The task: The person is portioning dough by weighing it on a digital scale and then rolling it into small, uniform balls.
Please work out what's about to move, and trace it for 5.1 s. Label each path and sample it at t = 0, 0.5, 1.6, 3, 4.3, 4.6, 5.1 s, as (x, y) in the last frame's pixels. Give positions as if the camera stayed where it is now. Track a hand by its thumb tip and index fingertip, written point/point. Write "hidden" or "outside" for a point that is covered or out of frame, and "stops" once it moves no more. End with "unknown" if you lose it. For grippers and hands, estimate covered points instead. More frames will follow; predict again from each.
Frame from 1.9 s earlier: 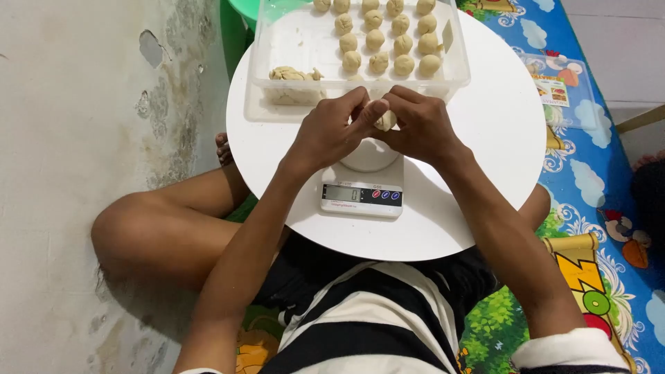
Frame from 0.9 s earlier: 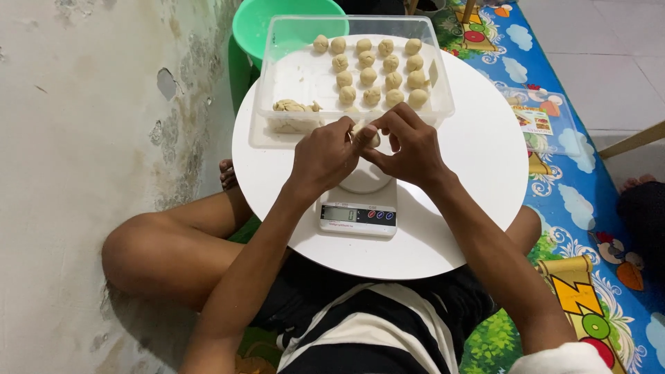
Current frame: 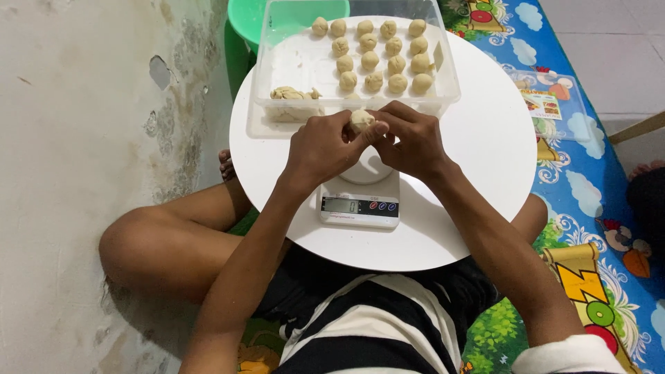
small dough ball: (361, 122) (361, 125) (348, 122) (359, 122) (368, 137) (371, 136) (373, 124)
left hand: (386, 125)/(352, 144) (373, 122)/(349, 158) (377, 103)/(360, 143) (373, 121)/(366, 129) (363, 136)/(352, 143) (381, 133)/(363, 155) (383, 126)/(381, 135)
right hand: (366, 126)/(364, 120) (359, 132)/(361, 118) (352, 139)/(361, 115) (353, 135)/(360, 104) (350, 146)/(351, 119) (364, 131)/(361, 126) (354, 141)/(354, 99)

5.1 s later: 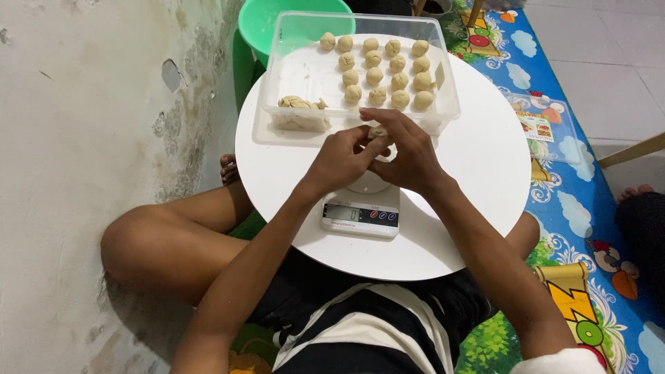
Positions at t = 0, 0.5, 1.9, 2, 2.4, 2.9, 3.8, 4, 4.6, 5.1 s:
small dough ball: (378, 136) (374, 130) (378, 141) (381, 144) (375, 137) (373, 132) (383, 148) (386, 152) hidden hidden
left hand: (388, 138)/(385, 146) (371, 130)/(365, 155) (378, 116)/(372, 159) (380, 126)/(364, 152) (390, 144)/(370, 132) (368, 116)/(365, 134) (382, 154)/(384, 142) (386, 155)/(389, 136) (401, 155)/(396, 169) (326, 116)/(346, 109)
right hand: (359, 151)/(362, 111) (357, 156)/(367, 95) (360, 154)/(381, 145) (360, 153)/(387, 151) (368, 137)/(393, 152) (365, 144)/(386, 135) (385, 135)/(391, 158) (392, 129)/(396, 163) (411, 95)/(374, 130) (349, 109)/(353, 140)

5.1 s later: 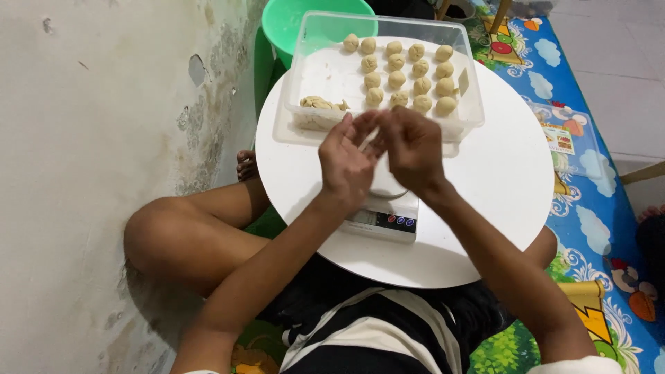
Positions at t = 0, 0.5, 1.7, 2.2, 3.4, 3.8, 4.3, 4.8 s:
left hand: (348, 117)/(369, 110) (337, 110)/(396, 105) (329, 128)/(409, 120) (306, 124)/(385, 87) (315, 148)/(370, 107) (296, 120)/(357, 79) (296, 167)/(355, 109) (323, 140)/(377, 103)
right hand: (373, 111)/(375, 142) (362, 141)/(365, 107) (346, 145)/(384, 58) (372, 172)/(390, 76) (348, 286)/(332, 169) (350, 293)/(334, 165) (350, 295)/(330, 174) (360, 281)/(364, 156)

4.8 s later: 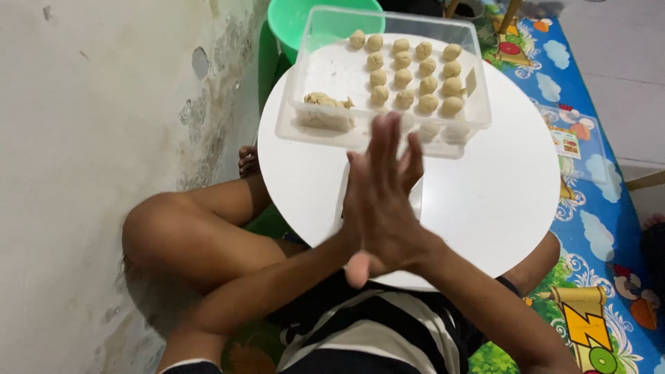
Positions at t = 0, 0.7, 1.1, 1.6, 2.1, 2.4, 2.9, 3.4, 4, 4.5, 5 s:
small dough ball: hidden (363, 192) (373, 195) (369, 193) (361, 190) hidden hidden hidden hidden hidden (368, 212)
left hand: (324, 144)/(378, 109) (300, 137)/(364, 92) (318, 152)/(393, 99) (320, 150)/(389, 129) (306, 140)/(369, 101) (337, 156)/(395, 130) (344, 167)/(377, 127) (321, 151)/(390, 131) (288, 125)/(356, 92) (298, 130)/(367, 101) (324, 140)/(390, 121)
right hand: (358, 289)/(364, 164) (351, 196)/(374, 114) (370, 218)/(375, 118) (358, 217)/(369, 114) (351, 214)/(371, 124) (336, 282)/(344, 159) (356, 221)/(362, 125) (360, 207)/(369, 110) (336, 273)/(315, 172) (343, 302)/(319, 187) (336, 329)/(312, 211)

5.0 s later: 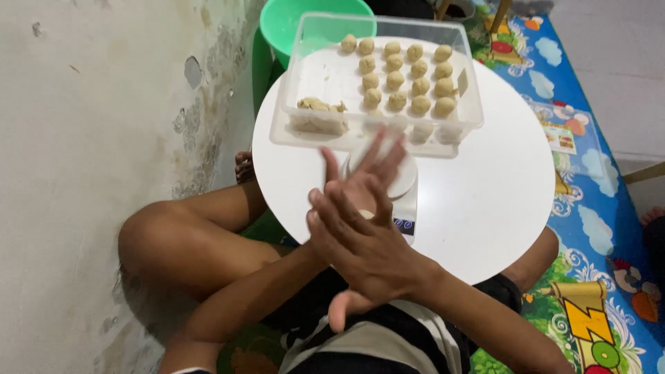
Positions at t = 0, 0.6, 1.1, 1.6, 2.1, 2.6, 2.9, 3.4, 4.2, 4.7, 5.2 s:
small dough ball: (366, 216) (371, 215) (376, 213) (373, 203) (360, 204) (371, 212) (378, 217) (364, 203) (363, 216) (355, 134) (350, 83)
left hand: (320, 145)/(386, 124) (292, 233)/(325, 161) (359, 179)/(404, 144) (334, 169)/(392, 147) (310, 145)/(386, 124) (300, 142)/(371, 108) (344, 167)/(393, 134) (309, 151)/(382, 129) (359, 246)/(347, 151) (237, 121)/(286, 84) (217, 80)/(238, 62)
right hand: (335, 334)/(310, 216) (353, 296)/(347, 167) (378, 247)/(382, 122) (368, 221)/(382, 116) (359, 225)/(362, 133) (356, 256)/(337, 165) (375, 240)/(386, 136) (360, 219)/(367, 126) (356, 254)/(349, 138) (349, 222)/(304, 178) (340, 104)/(336, 83)

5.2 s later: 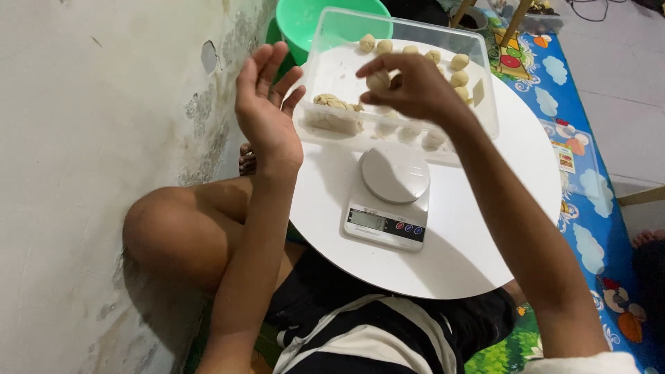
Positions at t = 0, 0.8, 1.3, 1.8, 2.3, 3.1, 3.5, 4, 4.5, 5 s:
small dough ball: (378, 81) (364, 71) (363, 57) (367, 61) stops
rough lump of dough: (337, 107) (337, 107) (337, 107) (337, 107) hidden hidden (358, 101) hidden hidden hidden
small torn piece of dough: hidden hidden hidden hidden hidden (361, 95) (371, 88) (390, 77) (443, 72) (445, 89)
left hand: (248, 66)/(269, 48) (340, 93)/(343, 101) (341, 97)/(342, 110) (339, 99)/(339, 105) (338, 99)/(340, 106) (345, 96)/(343, 102) (351, 106)/(346, 111) (365, 93)/(358, 105) (334, 83)/(329, 94) (382, 100)/(337, 129)
right hand: (364, 102)/(362, 79) (373, 77)/(361, 60) (375, 66)/(361, 46) (390, 69)/(368, 56) (350, 107)/(356, 113) (352, 98)/(363, 95) (347, 93)/(371, 87) (365, 60)/(389, 87) (439, 42)/(434, 74) (416, 73)/(406, 92)

